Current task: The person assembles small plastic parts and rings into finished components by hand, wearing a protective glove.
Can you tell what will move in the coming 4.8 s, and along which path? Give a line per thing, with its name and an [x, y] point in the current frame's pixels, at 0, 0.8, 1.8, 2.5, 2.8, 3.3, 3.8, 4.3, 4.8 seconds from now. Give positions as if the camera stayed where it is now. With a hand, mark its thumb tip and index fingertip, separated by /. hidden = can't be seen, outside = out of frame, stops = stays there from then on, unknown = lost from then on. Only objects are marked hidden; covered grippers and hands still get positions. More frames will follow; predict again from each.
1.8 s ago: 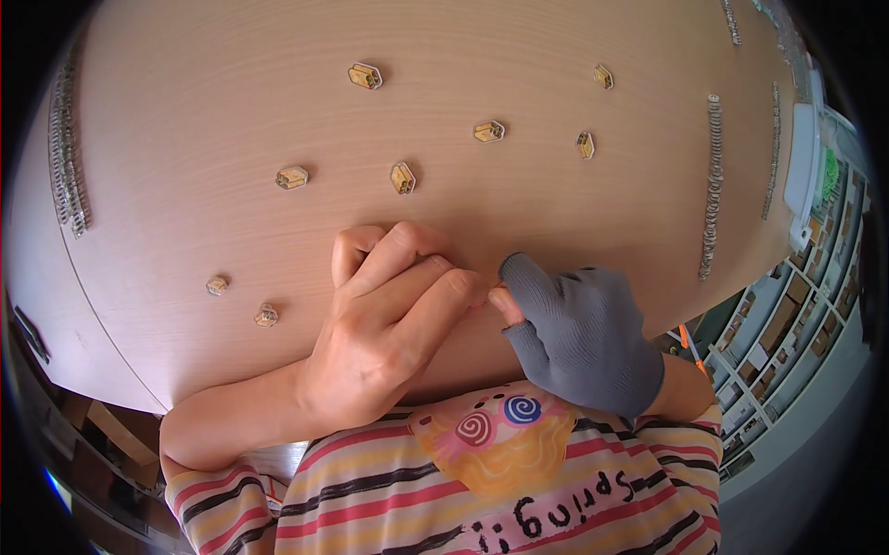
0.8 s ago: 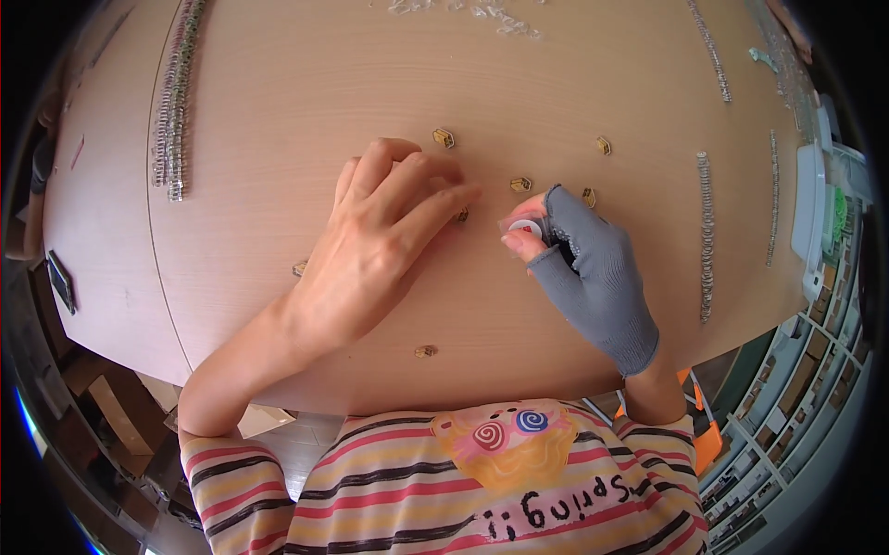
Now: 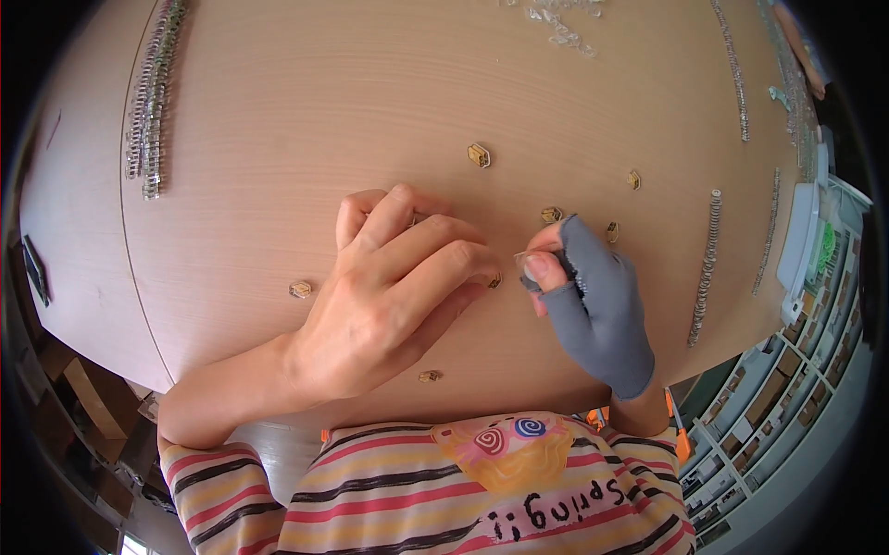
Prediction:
small amber plastic clip: [493, 279] [470, 288] hidden hidden [491, 302] stops
small clear plastic tool with round label: [528, 268] [543, 284] [513, 295] [513, 293] [513, 292] [508, 292] [510, 293] [509, 291] [505, 300]
left hand: [470, 296]/[482, 268] [472, 308]/[476, 278] [478, 328]/[478, 308] [475, 341]/[474, 305] [468, 324]/[473, 304] [471, 330]/[471, 305] stops
right hand: [519, 264]/[531, 263] [524, 290]/[542, 278] [502, 305]/[513, 288] [493, 304]/[504, 293] [505, 295]/[519, 288] [501, 298]/[510, 288] stops

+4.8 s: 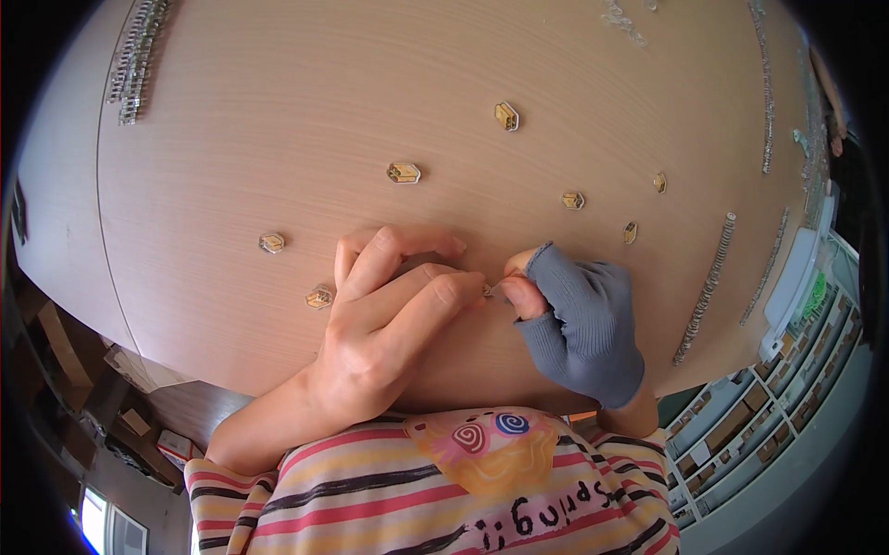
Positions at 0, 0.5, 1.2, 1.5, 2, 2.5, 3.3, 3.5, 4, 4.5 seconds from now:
small amber plastic clip: [403, 172] [403, 172] [403, 172] [403, 172] [453, 258] [459, 265] stops
small clear plastic tool with round label: [506, 287] [515, 283] [528, 278] [528, 264] [497, 241] [484, 253] stops
left hand: [458, 319]/[466, 286] [458, 331]/[469, 284] [462, 320]/[475, 296] [399, 259]/[402, 228] [434, 270]/[449, 243] [430, 281]/[433, 268] unknown
right hand: [498, 290]/[512, 283] [494, 295]/[506, 282] [525, 268]/[537, 266] [526, 258]/[536, 260] [484, 246]/[501, 241] [486, 252]/[494, 252] [477, 259]/[490, 247] [475, 256]/[492, 247] [458, 257]/[478, 251] [471, 258]/[486, 239]

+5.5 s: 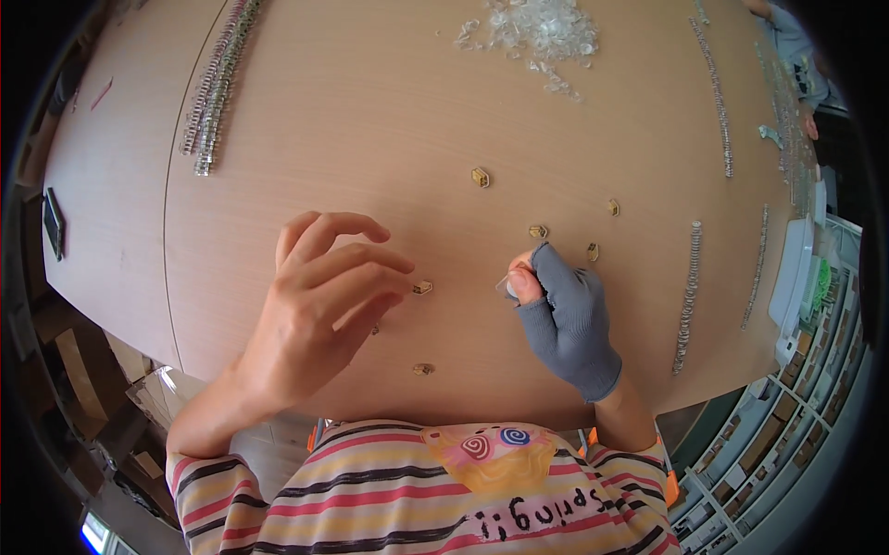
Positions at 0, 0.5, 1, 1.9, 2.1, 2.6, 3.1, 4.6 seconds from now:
small amber plastic clip: [481, 178] [479, 283] [486, 290] [485, 292] [482, 293] [479, 293] [483, 293] hidden
small clear plastic tool with round label: [508, 284] [504, 274] [506, 285] [501, 289] [500, 290] [499, 293] [489, 294] [594, 247]
left hand: [389, 293]/[401, 275] [453, 292]/[460, 275] [450, 309]/[463, 283] [453, 300]/[446, 295] [456, 302]/[442, 294] [451, 306]/[432, 305] [453, 305]/[435, 303] [528, 253]/[545, 230]
right hand: [506, 273]/[514, 279] [505, 266]/[516, 272] [497, 281]/[510, 278] [489, 300]/[504, 270] [485, 300]/[499, 279] [490, 297]/[504, 281] [483, 294]/[498, 282] [602, 228]/[596, 250]

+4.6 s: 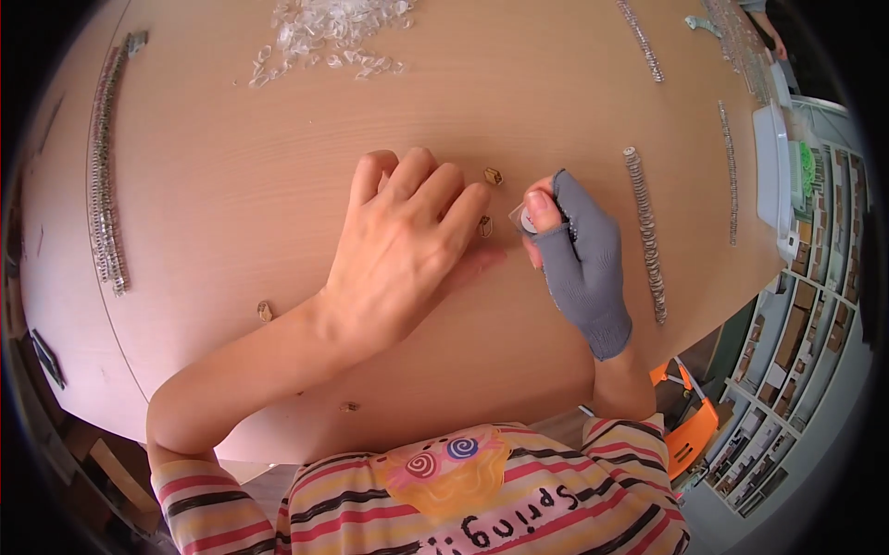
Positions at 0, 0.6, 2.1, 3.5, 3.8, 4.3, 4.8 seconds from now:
small amber plastic clip: [483, 226] [473, 238] [477, 244] [447, 259] [456, 261] stops
small clear plastic tool with round label: [525, 218] [501, 236] [494, 240] [511, 172] [498, 176] [500, 178] [490, 169]
left hand: [453, 247]/[460, 218] [462, 268]/[474, 232] [450, 257]/[451, 243] [418, 262]/[437, 238] [453, 185]/[461, 167] [456, 187]/[458, 177] [460, 179]/[460, 170]
right hand: [527, 192]/[530, 218] [502, 227]/[514, 228] [495, 229]/[508, 233] [510, 168]/[517, 192] [498, 162]/[510, 173] [497, 166]/[513, 175] [492, 150]/[514, 157]

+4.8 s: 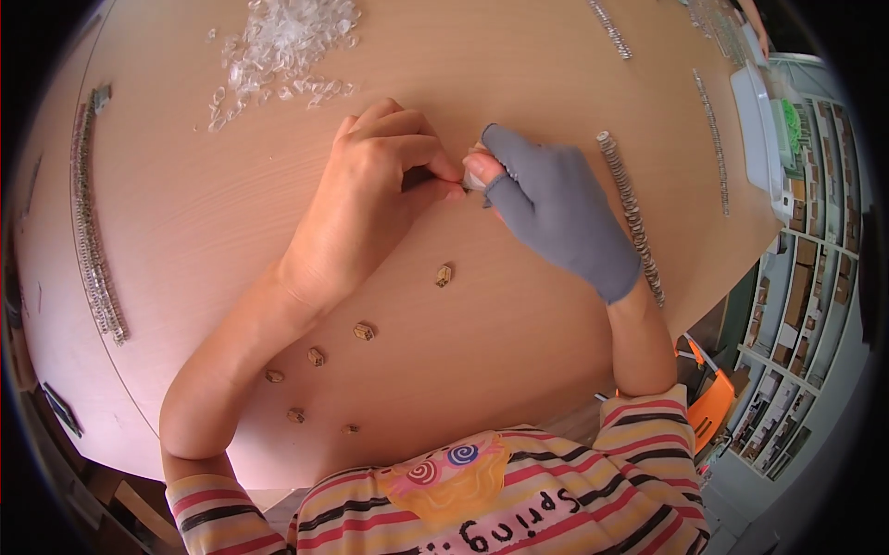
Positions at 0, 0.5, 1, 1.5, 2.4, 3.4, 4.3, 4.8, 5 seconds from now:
small amber plastic clip: hidden hidden hidden [278, 299] hidden [373, 224] [353, 192] [331, 235] [309, 229]
small amber plastic clip: [463, 187] [469, 192] [464, 187] [376, 86] hidden hidden hidden hidden hidden
small clear plastic tool with round label: [474, 176] [485, 181] [488, 154] [474, 116] [481, 149] stops
left hand: [444, 190]/[443, 182] [449, 197]/[447, 193] [447, 190]/[444, 181] [368, 87]/[363, 84] unknown
right hand: [473, 157]/[496, 160] [477, 173]/[499, 174] [480, 137]/[498, 160] [464, 117]/[473, 82] [280, 336]/[265, 313] [374, 271]/[390, 280] [436, 175]/[451, 158] [477, 230]/[469, 200] [451, 265]/[448, 228]

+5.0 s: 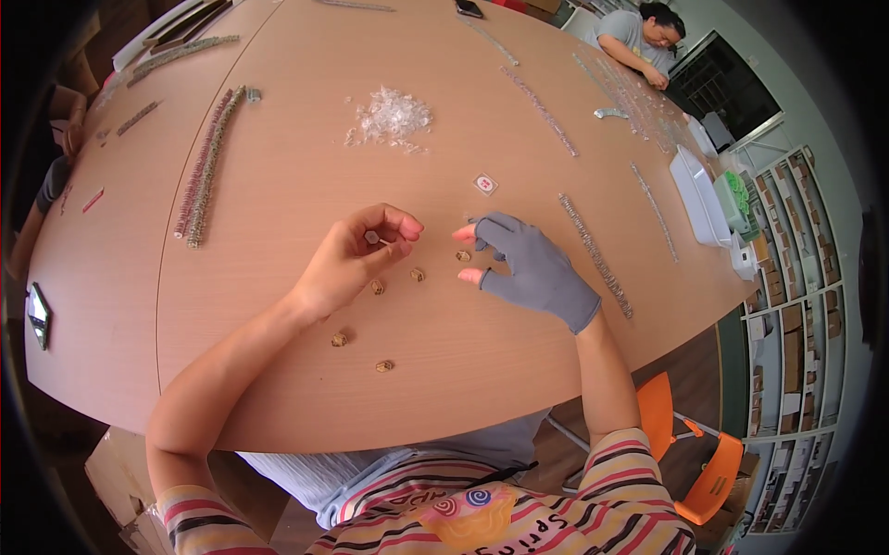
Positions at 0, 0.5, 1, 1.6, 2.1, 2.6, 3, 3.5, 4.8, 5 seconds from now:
small amber plastic clip: [464, 255] [430, 243] [423, 246] [418, 250] [427, 255] [409, 242] [410, 251] [418, 236] hidden hidden
left hand: [405, 249]/[415, 238] [416, 237]/[442, 235] [411, 248]/[429, 239] [409, 249]/[424, 239] [410, 252]/[422, 243] [389, 236]/[402, 234] [395, 244]/[407, 240] [405, 237]/[409, 234] [341, 189]/[356, 181] [359, 198]/[377, 186]
right hand: [465, 266]/[465, 240] [435, 259]/[429, 231] [430, 258]/[441, 235] [429, 255]/[434, 239] [432, 262]/[446, 248] [415, 256]/[427, 234] [417, 258]/[426, 239] [422, 235]/[438, 228] [440, 259]/[442, 243] [426, 286]/[426, 269]

